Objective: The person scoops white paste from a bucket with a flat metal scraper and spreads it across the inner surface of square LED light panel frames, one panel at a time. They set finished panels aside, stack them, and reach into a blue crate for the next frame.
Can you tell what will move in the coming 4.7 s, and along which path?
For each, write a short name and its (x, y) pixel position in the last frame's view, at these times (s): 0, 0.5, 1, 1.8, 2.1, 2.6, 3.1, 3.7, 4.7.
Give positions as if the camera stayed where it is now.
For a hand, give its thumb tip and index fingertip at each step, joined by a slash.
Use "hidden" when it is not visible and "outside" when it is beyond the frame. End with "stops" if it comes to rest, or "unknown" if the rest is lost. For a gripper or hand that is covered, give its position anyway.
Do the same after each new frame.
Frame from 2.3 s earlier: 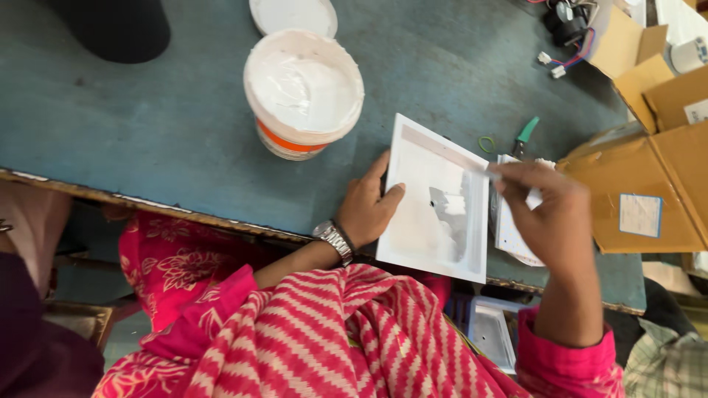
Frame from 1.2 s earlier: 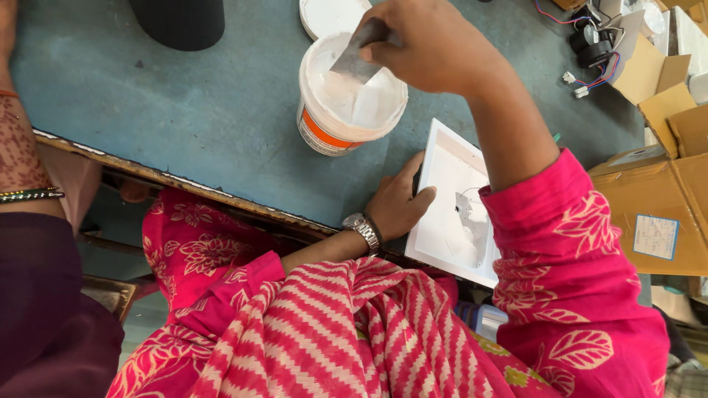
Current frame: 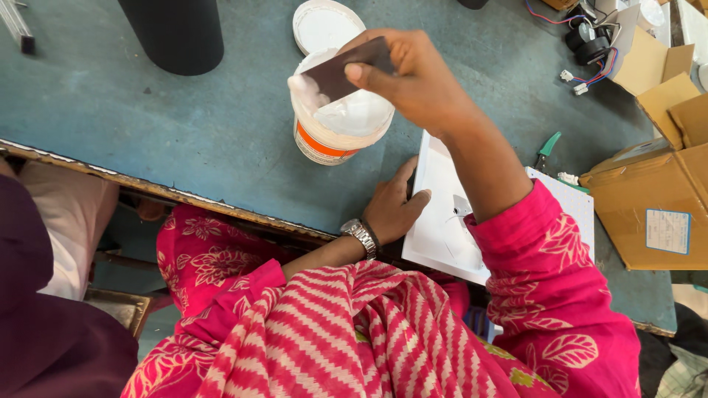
flat metal scraper: (345, 70) (438, 86) (531, 160) (498, 182) (495, 191) (493, 234) (498, 207) (512, 226) (508, 205)
right hand: (348, 73)/(339, 62) (437, 88)/(434, 78) (536, 162)/(533, 151) (510, 192)/(502, 184) (503, 204)/(495, 193) (502, 245)/(493, 231) (505, 219)/(503, 203) (516, 236)/(506, 222) (519, 216)/(509, 205)

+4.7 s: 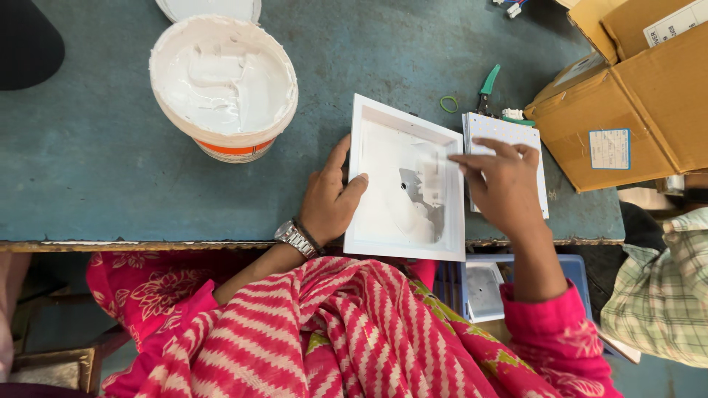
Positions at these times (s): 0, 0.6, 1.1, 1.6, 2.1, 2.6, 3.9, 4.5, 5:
flat metal scraper: (454, 159) (444, 190) (442, 243) (441, 155) (432, 218) (436, 148) (418, 182) (433, 204) (412, 180)
right hand: (465, 168)/(454, 159) (456, 198)/(444, 187) (455, 260)/(442, 239) (451, 165)/(442, 154) (440, 233)/(428, 218) (447, 155)/(436, 147) (429, 194)/(412, 183) (445, 217)/(431, 204) (416, 189)/(403, 177)

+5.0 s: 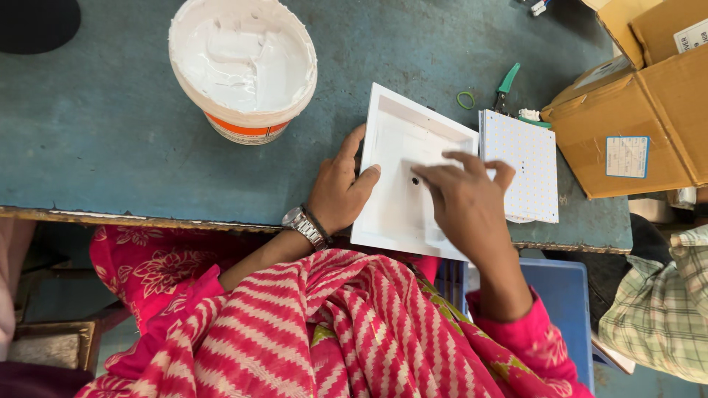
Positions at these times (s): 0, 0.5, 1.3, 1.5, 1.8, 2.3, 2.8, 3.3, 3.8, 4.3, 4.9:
flat metal scraper: (425, 172) (424, 132) (425, 182) (435, 164) (438, 161) (439, 171) (420, 177) (328, 182) (330, 190) (362, 208) (242, 22)
white square light panel frame: (418, 177) (419, 178) (397, 157) (399, 155) (397, 154) (418, 125) (382, 158) (384, 166) stops
left hand: (376, 168)/(367, 121) (375, 168)/(367, 122) (368, 125)/(370, 96) (363, 101)/(350, 82) (318, 202)/(294, 164) (380, 189)/(352, 126) (325, 119)/(332, 94) (329, 120)/(339, 97) (326, 126)/(336, 105) (326, 128)/(336, 107) (339, 142)/(336, 108)
right hand: (428, 182)/(415, 169) (429, 143)/(420, 131) (442, 201)/(427, 181) (436, 172)/(432, 154) (442, 177)/(444, 160) (447, 182)/(447, 154) (424, 191)/(417, 173) (358, 193)/(321, 187) (359, 209)/(323, 195) (402, 228)/(355, 212) (265, 15)/(250, 6)

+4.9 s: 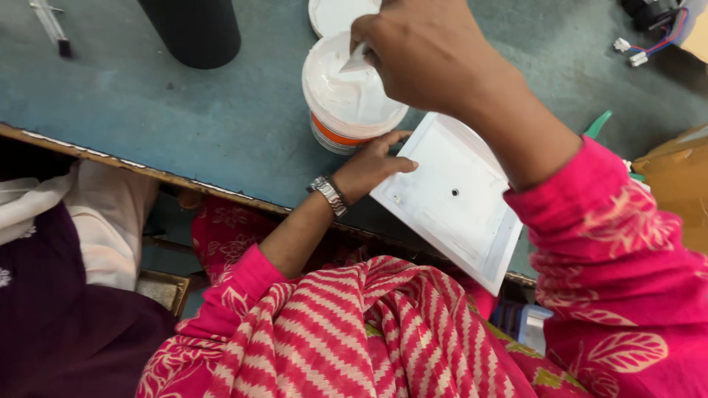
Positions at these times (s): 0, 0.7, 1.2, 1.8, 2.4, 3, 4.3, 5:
flat metal scraper: (357, 57) (355, 49) (407, 12) (508, 29) (418, 188) (408, 191) (421, 176) (462, 194)
left hand: (414, 164)/(414, 135) (408, 164)/(414, 136) (404, 158)/(409, 135) (412, 148)/(417, 135) (409, 147)/(411, 135) (407, 150)/(412, 135) stops
right hand: (376, 54)/(366, 46) (368, 51)/(348, 33) (413, 11)/outside (516, 44)/(525, 29) (443, 198)/(422, 187) (445, 203)/(410, 196) (449, 194)/(422, 180) (491, 214)/(464, 196)

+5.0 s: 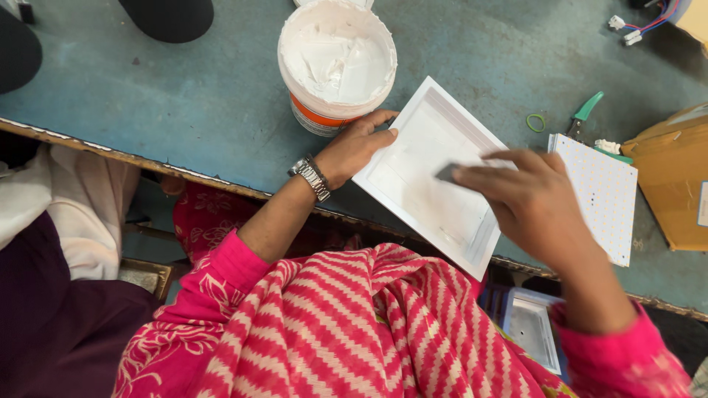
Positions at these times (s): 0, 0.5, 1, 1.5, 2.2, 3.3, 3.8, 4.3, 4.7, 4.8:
flat metal scraper: (456, 175) (451, 188) (420, 151) (429, 187) (435, 211) (478, 200) (476, 221) (486, 170) (480, 174) (474, 174)
white square light panel frame: (442, 175) (445, 175) (443, 175) (438, 176) (444, 175) (439, 177) (446, 152) stops
left hand: (395, 134)/(405, 121) (399, 132)/(406, 118) (395, 134)/(405, 121) (397, 133)/(407, 120) (396, 133)/(408, 121) (396, 149)/(383, 134) (377, 140)/(369, 116) (326, 135)/(326, 121) (288, 285)/(319, 218) (259, 326)/(284, 265)
right hand: (486, 196)/(457, 177) (480, 207)/(452, 192) (427, 159)/(416, 149) (461, 199)/(432, 191) (483, 225)/(439, 218) (494, 235)/(493, 212) (483, 248)/(485, 237) (486, 197)/(486, 183) (471, 198)/(478, 184) (466, 200)/(474, 184)

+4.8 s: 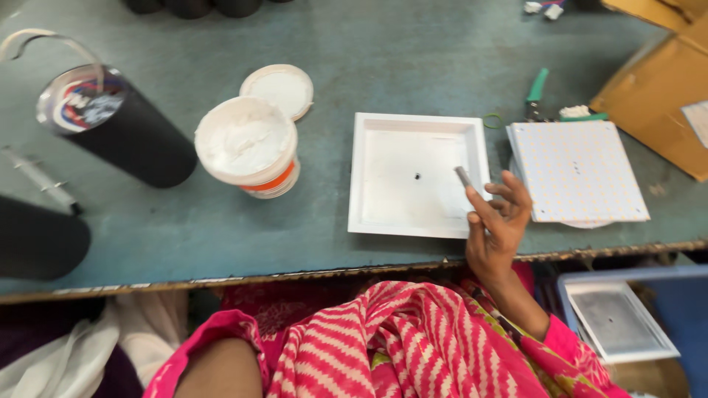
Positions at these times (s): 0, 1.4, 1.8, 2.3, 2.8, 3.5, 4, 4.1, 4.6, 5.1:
flat metal scraper: (466, 181) hidden hidden hidden (403, 183) (422, 227) (418, 227) stops
square white LED board: (577, 169) (539, 178) (536, 177) (561, 159) (667, 94) (431, 224) (554, 200) (587, 210) outside outside
left hand: outside/(229, 348) (553, 230)/(593, 169) (546, 227)/(589, 170) (547, 222)/(630, 176) (602, 211)/outside (330, 383)/(323, 85) (590, 286)/(615, 153) (575, 294)/(614, 174) (336, 247)/(333, 201) (345, 240)/(346, 214)
right hand: (470, 207)/(468, 190) (414, 216)/(427, 190) (405, 220)/(423, 193) (410, 218)/(423, 193) (426, 214)/(433, 192) (434, 261)/(443, 224) (526, 276)/(525, 259) (586, 284)/(594, 269) outside outside

